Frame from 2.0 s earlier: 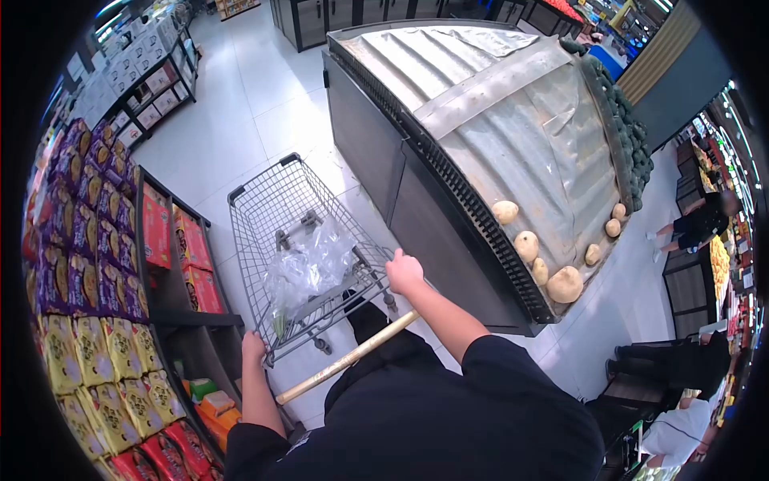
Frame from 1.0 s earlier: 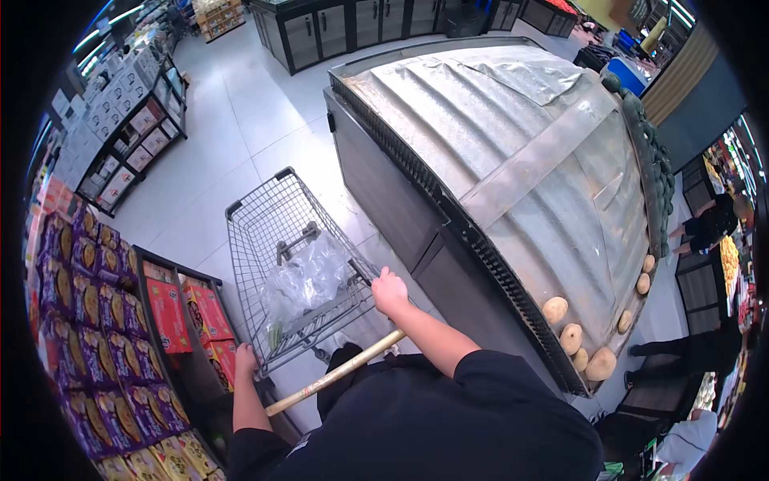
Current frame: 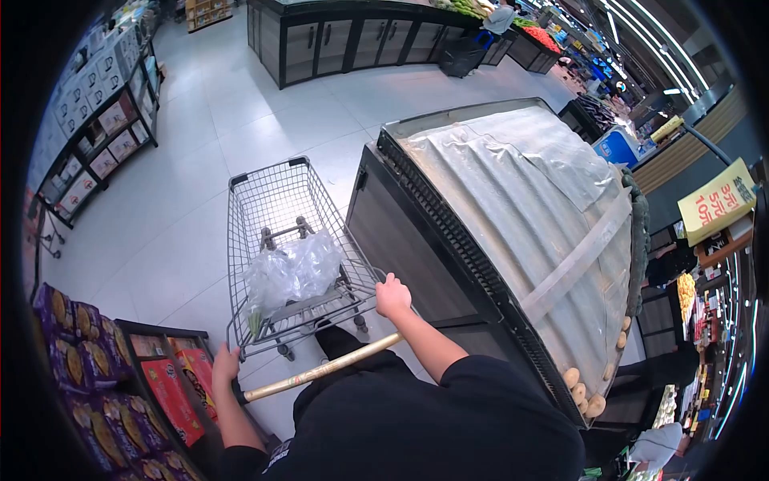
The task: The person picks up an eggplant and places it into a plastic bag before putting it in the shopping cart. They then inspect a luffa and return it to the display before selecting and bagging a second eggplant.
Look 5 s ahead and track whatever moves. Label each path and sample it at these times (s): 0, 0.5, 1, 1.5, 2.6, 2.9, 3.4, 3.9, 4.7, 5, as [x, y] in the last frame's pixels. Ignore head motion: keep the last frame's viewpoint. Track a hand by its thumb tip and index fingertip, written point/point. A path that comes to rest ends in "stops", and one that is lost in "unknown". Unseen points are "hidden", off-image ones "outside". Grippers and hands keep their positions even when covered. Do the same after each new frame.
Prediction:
wire shopping cart: [292, 265] [306, 219] [293, 173] [304, 131] [371, 100] [380, 96] [403, 75] [423, 67] [458, 60] [469, 58]
left hand: [236, 348]/[226, 344] [238, 299]/[236, 304] [214, 229]/[213, 234] [231, 162]/[229, 166] [297, 105]/[292, 109] [309, 100]/[306, 101] [351, 79]/[352, 72] [378, 66]/[378, 61] [414, 53]/[413, 53] [429, 51]/[427, 51]
right hand: [383, 301]/[384, 293] [382, 271]/[386, 258] [334, 226]/[354, 217] [332, 184]/[352, 175] [377, 137]/[402, 127] [387, 128]/[411, 115] [409, 104]/[435, 94] [430, 90]/[450, 84] [464, 73]/[481, 72] [475, 71]/[489, 70]

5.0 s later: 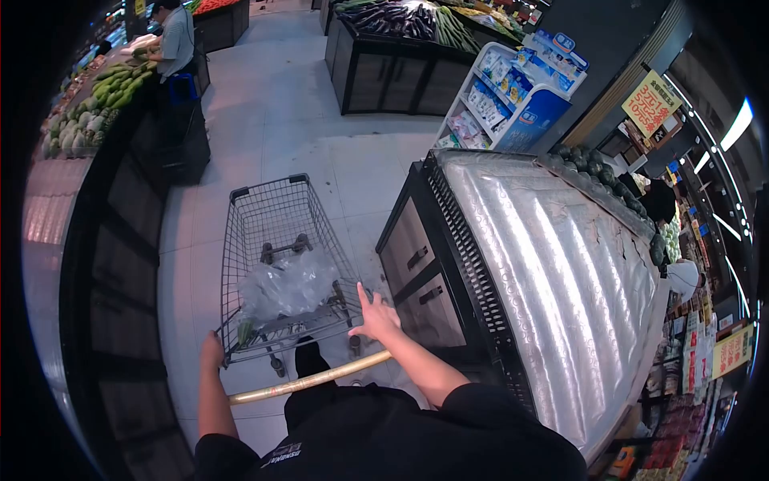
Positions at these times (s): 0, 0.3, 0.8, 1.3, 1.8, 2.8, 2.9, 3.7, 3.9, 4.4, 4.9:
wire shopping cart: [281, 274] [274, 223] [276, 159] [287, 111] [296, 73] [306, 37] [307, 36] [314, 25] [319, 13] [320, 10] [329, 8]
left hand: [218, 338]/[215, 335] [218, 286]/[211, 281] [232, 205]/[224, 203] [238, 146]/[229, 147] [243, 109]/[242, 111] [267, 56]/[265, 58] [268, 54]/[266, 55] [279, 38]/[278, 39] [316, 5]/[316, 6] outside outside
right hand: [354, 333]/[362, 283] [351, 276]/[351, 248] [340, 201]/[343, 192] [330, 136]/[336, 129] [336, 83]/[338, 83] [334, 38]/[335, 38] [335, 36]/[335, 36] [336, 23]/[337, 23] [336, 22]/[337, 22] [331, 18]/[332, 19] [332, 16]/[334, 16]

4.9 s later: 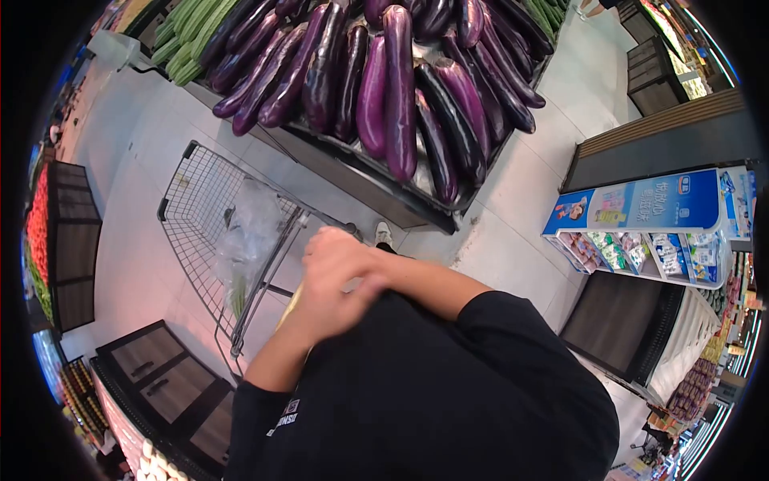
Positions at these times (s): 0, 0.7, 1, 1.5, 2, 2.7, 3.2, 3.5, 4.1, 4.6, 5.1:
wire shopping cart: [236, 240] [227, 207] [223, 202] [220, 199] stops
long purple eggplant: [400, 93] [395, 76] [396, 81] [398, 83] [409, 47] [389, 51] [374, 62] [368, 58] [343, 54] [398, 40] [368, 46]
left hand: [380, 275]/[379, 267] [293, 210]/[283, 214] [287, 202]/[276, 206] [280, 198]/[273, 191] [327, 106]/[342, 90] [348, 119]/[335, 73] [311, 120]/[332, 72] [306, 117]/[331, 74] [288, 107]/[332, 83] [339, 149]/[345, 95] [340, 143]/[349, 102]
right hand: [314, 276]/[318, 266] [377, 79]/[415, 63] [371, 79]/[408, 75] [379, 82]/[409, 79] [411, 26]/[395, 28] [410, 11]/[377, 11] [412, 4]/[373, 3] outside/[367, 6] outside/[329, 9] [386, 24]/[363, 9] [342, 25]/[348, 28]

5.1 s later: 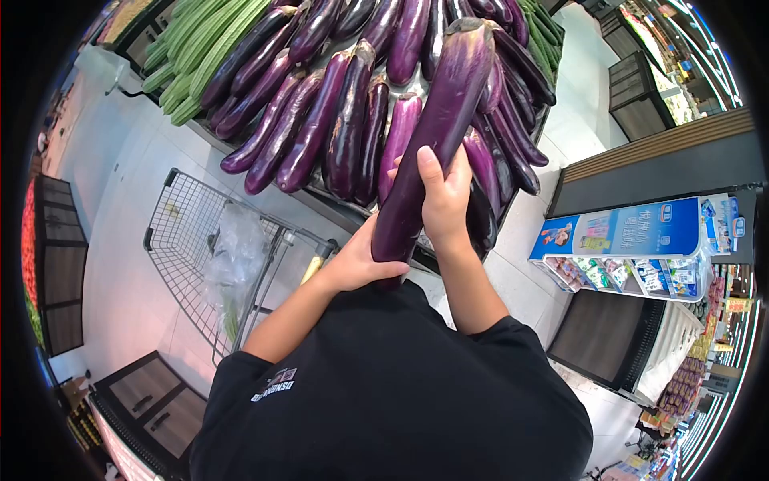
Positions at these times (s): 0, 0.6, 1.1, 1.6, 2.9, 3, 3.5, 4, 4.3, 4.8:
dark eggplant with a brown scar: [348, 123] [348, 123] [348, 123] [349, 113] [485, 185] [497, 186] [507, 179] [440, 198] [395, 214] [361, 259]
left hand: [408, 270]/[402, 208] [385, 242]/[377, 211] [367, 242]/[364, 215] [361, 143]/[332, 109] [447, 232]/[448, 187] [441, 235]/[451, 202] [472, 240]/[467, 183] [381, 303]/[339, 261] [254, 315]/[239, 302] [227, 223]/[215, 230]
right hand: [427, 145]/[423, 138] [421, 136]/[449, 133] [405, 141]/[437, 140] [410, 159]/[441, 134] [542, 169]/[507, 135] [561, 172]/[524, 133] [554, 186]/[515, 141] [472, 184]/[420, 159] [409, 196]/[348, 187] [336, 258]/[325, 227]

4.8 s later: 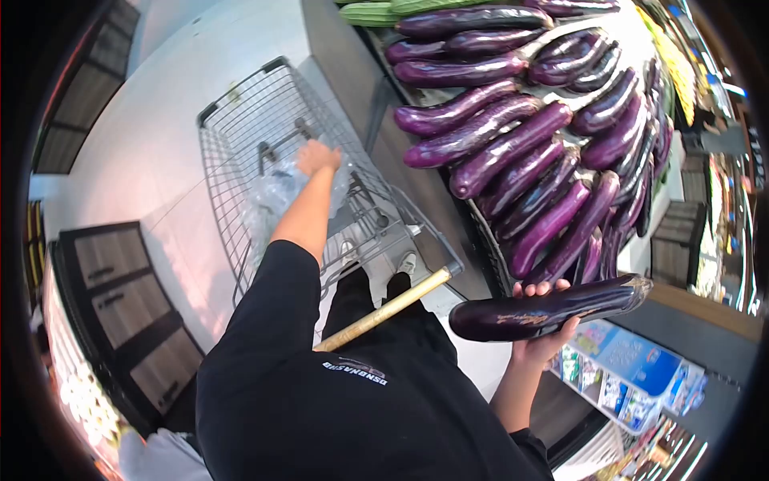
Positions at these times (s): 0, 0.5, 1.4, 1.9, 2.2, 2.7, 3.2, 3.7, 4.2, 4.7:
dark eggplant with a brown scar: [547, 310] [532, 299] [571, 404] [599, 409] [588, 413] [535, 424] [534, 424] [512, 423] [485, 428] [447, 441]
clear plastic bag: [312, 186] [332, 185] [558, 438] [588, 441] [574, 434] [524, 440] [504, 451] [507, 462] [490, 437] [435, 443]
left hand: [331, 148]/[311, 147] [303, 204]/[306, 206] [581, 450]/[589, 448] [555, 478]/[583, 480] [525, 454]/[580, 449] [495, 432]/[515, 425] [487, 452]/[491, 458] outside [437, 441]/[450, 429] [439, 442]/[456, 447]
right hand: [579, 323]/[562, 282] [561, 317]/[550, 267] [542, 420]/[561, 380] [590, 422]/[593, 392] [565, 432]/[566, 398] [503, 451]/[531, 423] [500, 432]/[528, 408] [510, 427]/[516, 404] [489, 444]/[492, 430] [448, 440]/[432, 398]

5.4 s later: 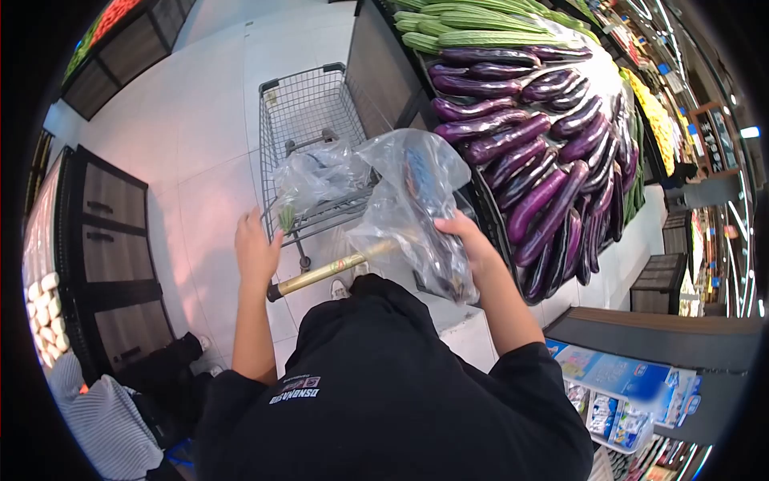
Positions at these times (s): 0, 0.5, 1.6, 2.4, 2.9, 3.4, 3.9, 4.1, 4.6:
wire shopping cart: [318, 162] [329, 168] [322, 164] [321, 146] [317, 123] [320, 105] [309, 87] [304, 78] [297, 61]
dark eggplant with a brown scar: [433, 222] [352, 150] [312, 108] stops
clear plastic bag: [417, 210] [351, 145] [304, 114] stops
left hand: [278, 233]/[256, 208] [268, 253]/[262, 253] [266, 248]/[262, 251] [254, 226]/[249, 224] [241, 188]/[240, 193] [235, 165]/[234, 169] [229, 141]/[229, 138] [229, 120]/[228, 117] [231, 87]/[226, 93]
right hand: [435, 222]/[424, 206] [342, 136]/[351, 117] [369, 176]/[364, 160] [406, 187]/[406, 186] [395, 148]/[400, 154] [392, 117]/[391, 116] [388, 84]/[391, 79] [383, 74]/[387, 73] [370, 46]/[371, 45]

